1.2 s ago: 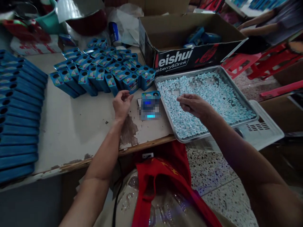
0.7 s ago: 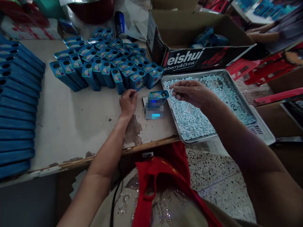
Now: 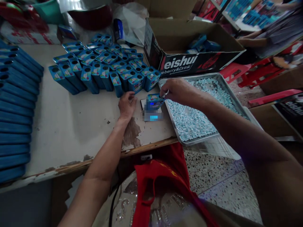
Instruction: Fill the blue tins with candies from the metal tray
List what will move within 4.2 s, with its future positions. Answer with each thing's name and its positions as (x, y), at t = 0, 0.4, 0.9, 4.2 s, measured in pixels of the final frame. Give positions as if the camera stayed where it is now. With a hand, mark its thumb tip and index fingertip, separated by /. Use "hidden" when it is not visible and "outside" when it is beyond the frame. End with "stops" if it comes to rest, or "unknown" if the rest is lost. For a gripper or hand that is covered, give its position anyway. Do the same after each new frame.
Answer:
left hand: (135, 99)/(135, 95) (135, 99)/(135, 95) (135, 99)/(134, 95) (67, 89)/(65, 82)
right hand: (164, 95)/(160, 98) (179, 108)/(177, 101) (183, 113)/(182, 114) (178, 118)/(177, 107)

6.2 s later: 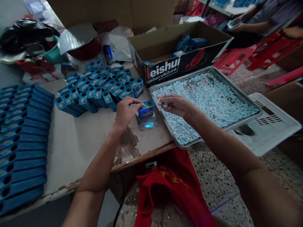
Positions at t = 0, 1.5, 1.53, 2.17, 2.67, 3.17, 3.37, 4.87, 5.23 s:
blue candy tin: (146, 108) (147, 109) (147, 109) (147, 109) (147, 109) (147, 109) (148, 110) hidden (32, 86)
blue candy tin: (137, 87) (137, 87) (137, 87) (137, 87) (137, 87) (141, 89) (145, 91) (146, 113) (146, 113)
left hand: (141, 105)/(141, 104) (127, 112)/(126, 110) (127, 112)/(126, 110) (127, 113)/(127, 110) (128, 112)/(127, 111) (149, 112)/(139, 101) (149, 114)/(148, 104) unknown
right hand: (157, 100)/(159, 99) (152, 100)/(157, 101) (150, 101)/(155, 102) (140, 101)/(153, 101) (152, 91)/(155, 92) (141, 89)/(144, 89) (144, 90)/(147, 91) unknown

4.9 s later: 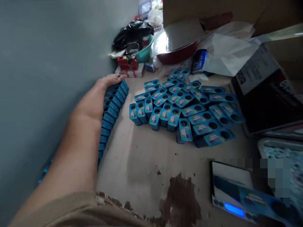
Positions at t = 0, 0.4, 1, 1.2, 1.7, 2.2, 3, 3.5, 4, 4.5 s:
blue candy tin: (260, 205) (260, 205) (260, 205) (260, 205) (263, 194) (260, 189) stops

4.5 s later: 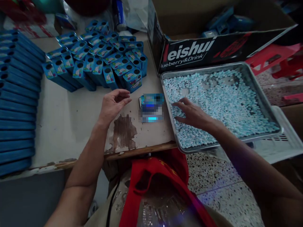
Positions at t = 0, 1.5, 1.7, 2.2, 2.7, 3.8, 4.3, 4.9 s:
blue candy tin: (153, 102) (153, 102) (153, 102) (155, 103) (23, 174) (5, 170) stops
left hand: (133, 99)/(129, 95) (132, 100)/(130, 94) (143, 99)/(139, 92) (153, 108)/(153, 102) (35, 173)/(30, 166) (71, 132)/(69, 129) (18, 74)/(33, 83) (41, 15)/(71, 36)
right hand: (177, 115)/(172, 109) (186, 102)/(184, 102) (193, 103)/(190, 103) (189, 109)/(185, 110) unknown

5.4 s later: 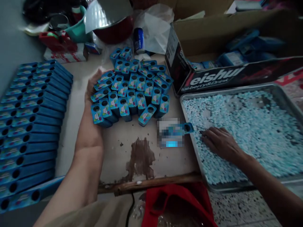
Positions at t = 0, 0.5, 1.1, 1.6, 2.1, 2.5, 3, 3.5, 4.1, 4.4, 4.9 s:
left hand: (102, 70)/(114, 77) (78, 82)/(76, 86) (132, 125)/(131, 125) (142, 132)/(143, 130) (142, 130)/(143, 129) (140, 128)/(140, 128) (139, 127)/(140, 127) (140, 127)/(140, 128) (153, 133)/(150, 132) (182, 131)/(180, 116) (178, 134)/(182, 115)
right hand: (203, 137)/(202, 139) (221, 127)/(224, 131) (207, 132)/(206, 131) (186, 125)/(183, 122) (211, 124)/(213, 121) (216, 136)/(217, 134) (200, 127)/(201, 129) (184, 125)/(188, 125) (211, 120)/(214, 126) (213, 121)/(210, 121) (198, 133)/(194, 128)

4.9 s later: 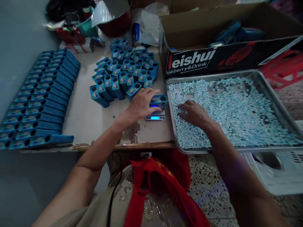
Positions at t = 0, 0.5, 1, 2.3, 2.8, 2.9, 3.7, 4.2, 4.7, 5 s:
blue candy tin: (159, 102) (158, 100) (107, 111) (53, 137) stops
blue candy tin: (148, 83) (148, 83) (145, 89) (155, 101) stops
left hand: (158, 109)/(160, 92) (159, 108)/(160, 93) (114, 111)/(113, 101) unknown
right hand: (179, 113)/(177, 109) (172, 97)/(169, 97) (148, 94)/(145, 94) (182, 116)/(185, 105) (189, 118)/(190, 121) unknown

